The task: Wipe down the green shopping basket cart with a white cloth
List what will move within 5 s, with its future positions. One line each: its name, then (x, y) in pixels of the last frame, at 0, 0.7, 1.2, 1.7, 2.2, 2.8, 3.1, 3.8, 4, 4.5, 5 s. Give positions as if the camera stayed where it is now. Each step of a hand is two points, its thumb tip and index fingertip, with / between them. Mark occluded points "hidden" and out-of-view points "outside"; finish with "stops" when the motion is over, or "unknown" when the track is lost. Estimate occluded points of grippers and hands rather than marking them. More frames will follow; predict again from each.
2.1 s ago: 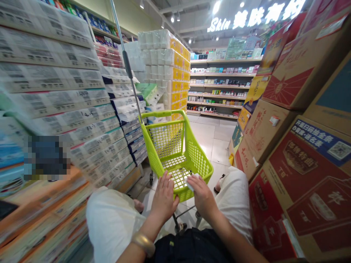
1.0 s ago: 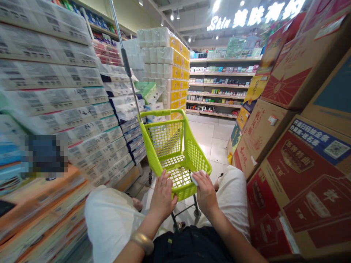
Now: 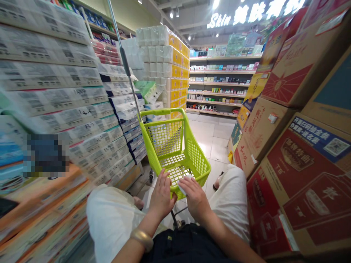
white cloth: (183, 183) (193, 178) (181, 184) (185, 182) (195, 177) (185, 182) (196, 177) (196, 178) (193, 179) (181, 187) (193, 181)
left hand: (171, 192)/(173, 185) (171, 192)/(173, 186) (171, 192)/(173, 186) (170, 193)/(173, 186) (170, 193)/(172, 187) (170, 192)/(173, 187) (170, 193)/(172, 187) (166, 192)/(168, 186) (162, 191)/(165, 184) (153, 192)/(157, 174) (174, 198)/(181, 189)
right hand: (190, 190)/(179, 182) (195, 186)/(185, 177) (189, 190)/(178, 183) (191, 189)/(181, 181) (197, 185)/(187, 176) (191, 189)/(180, 181) (197, 185)/(188, 175) (199, 183)/(190, 176) (197, 185)/(187, 177) (187, 193)/(175, 187) (197, 190)/(187, 185)

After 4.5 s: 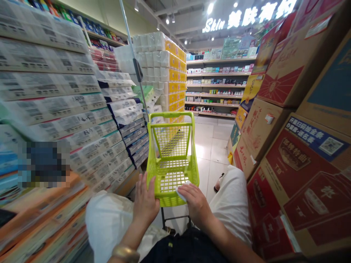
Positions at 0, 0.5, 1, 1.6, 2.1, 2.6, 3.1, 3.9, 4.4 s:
green shopping basket cart: (173, 158) (172, 161) (172, 161) (169, 164) (166, 164) (169, 162) (176, 161) stops
white cloth: (182, 191) (193, 184) (195, 187) (189, 181) (186, 178) (180, 184) (187, 175) (181, 185) (186, 176)
left hand: (154, 197)/(158, 178) (175, 202)/(182, 193) (184, 202)/(188, 200) (190, 204)/(185, 205) (186, 207)/(178, 211) (176, 207)/(168, 211) (176, 203)/(175, 207) (174, 199)/(170, 207) (174, 199)/(169, 209)
right hand: (187, 197)/(176, 191) (198, 193)/(187, 188) (200, 194)/(190, 188) (194, 188)/(185, 185) (192, 183)/(181, 181) (185, 190)/(173, 189) (190, 182)/(179, 181) (184, 190)/(172, 189) (188, 183)/(177, 181)

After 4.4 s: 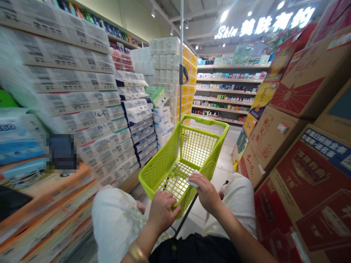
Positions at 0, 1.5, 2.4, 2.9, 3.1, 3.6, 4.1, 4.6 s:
white cloth: (193, 179) (184, 192) (181, 192) (185, 187) (185, 187) (180, 192) (181, 191) (183, 184)
left hand: (180, 201)/(174, 210) (177, 201)/(172, 209) (176, 201)/(171, 209) (175, 201)/(171, 209) (175, 201)/(171, 210) (175, 201)/(171, 209) (174, 201)/(170, 209) (172, 201)/(167, 209)
right hand: (195, 186)/(185, 183) (188, 196)/(178, 194) (187, 196)/(176, 195) (189, 193)/(178, 190) (189, 192)/(178, 190) (187, 196)/(176, 194) (186, 196)/(175, 194) (188, 189)/(177, 187)

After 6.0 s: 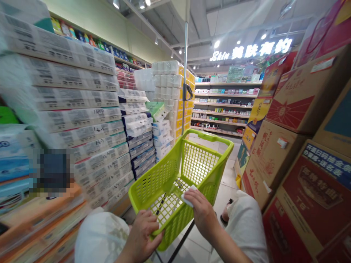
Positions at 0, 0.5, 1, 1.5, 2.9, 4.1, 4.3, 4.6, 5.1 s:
white cloth: (188, 196) (186, 194) (185, 195) (183, 198) (188, 195) (183, 203) (194, 195) (184, 204) (193, 197)
left hand: (163, 227)/(154, 239) (157, 229)/(146, 239) (176, 211)/(177, 210) (173, 209)/(173, 214) (171, 208)/(169, 215) (172, 214)/(168, 220) stops
right hand: (192, 206)/(180, 200) (192, 202)/(179, 196) (191, 203)/(179, 196) (191, 204)/(179, 197) (196, 201)/(182, 194) (191, 210)/(178, 202) (196, 205)/(184, 196) (189, 211)/(176, 204) (196, 207)/(183, 198)

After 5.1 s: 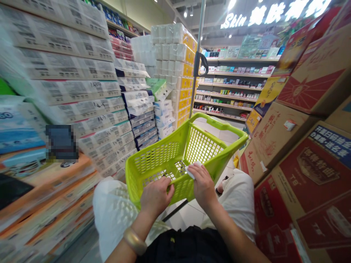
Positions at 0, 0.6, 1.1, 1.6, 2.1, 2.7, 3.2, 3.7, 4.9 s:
green shopping basket cart: (183, 161) (183, 161) (183, 161) (182, 161) (182, 161) (182, 162) (183, 160) (188, 160) (190, 159)
white cloth: (192, 170) (182, 176) (181, 178) (190, 171) (195, 168) (184, 175) (185, 172) (194, 168) (212, 160)
left hand: (171, 184)/(169, 188) (172, 185)/(169, 188) (172, 186)/(170, 188) (171, 185)/(169, 187) (171, 185)/(169, 188) (171, 186)/(168, 187) (170, 183)/(165, 186) (172, 180)/(166, 186) (185, 182)/(190, 165)
right hand: (194, 178)/(183, 171) (189, 183)/(177, 175) (189, 184)/(176, 176) (194, 179)/(183, 171) (197, 176)/(185, 168) (191, 181)/(179, 173) (191, 178)/(180, 171) (199, 172)/(188, 166) (212, 168)/(202, 160)

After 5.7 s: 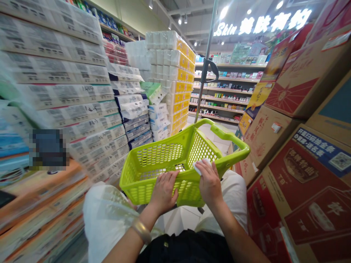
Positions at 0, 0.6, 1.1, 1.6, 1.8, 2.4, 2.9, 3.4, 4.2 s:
green shopping basket cart: (182, 164) (181, 164) (180, 165) (179, 164) (178, 164) (175, 162) (173, 165) (172, 165) (177, 164)
white cloth: (200, 167) (207, 163) (218, 161) (222, 159) (207, 164) (210, 160) (218, 161) (226, 160) (222, 162)
left hand: (175, 188)/(180, 171) (174, 186)/(178, 172) (169, 183)/(173, 173) (168, 182)/(172, 173) (167, 180)/(171, 172) (202, 175)/(203, 157) (202, 181)/(204, 165) stops
right hand: (203, 173)/(193, 165) (208, 171)/(198, 163) (220, 169)/(209, 159) (223, 167)/(213, 158) (213, 171)/(202, 163) (215, 167)/(204, 158) (222, 168)/(211, 158) (225, 167)/(214, 157) (224, 169)/(214, 160)

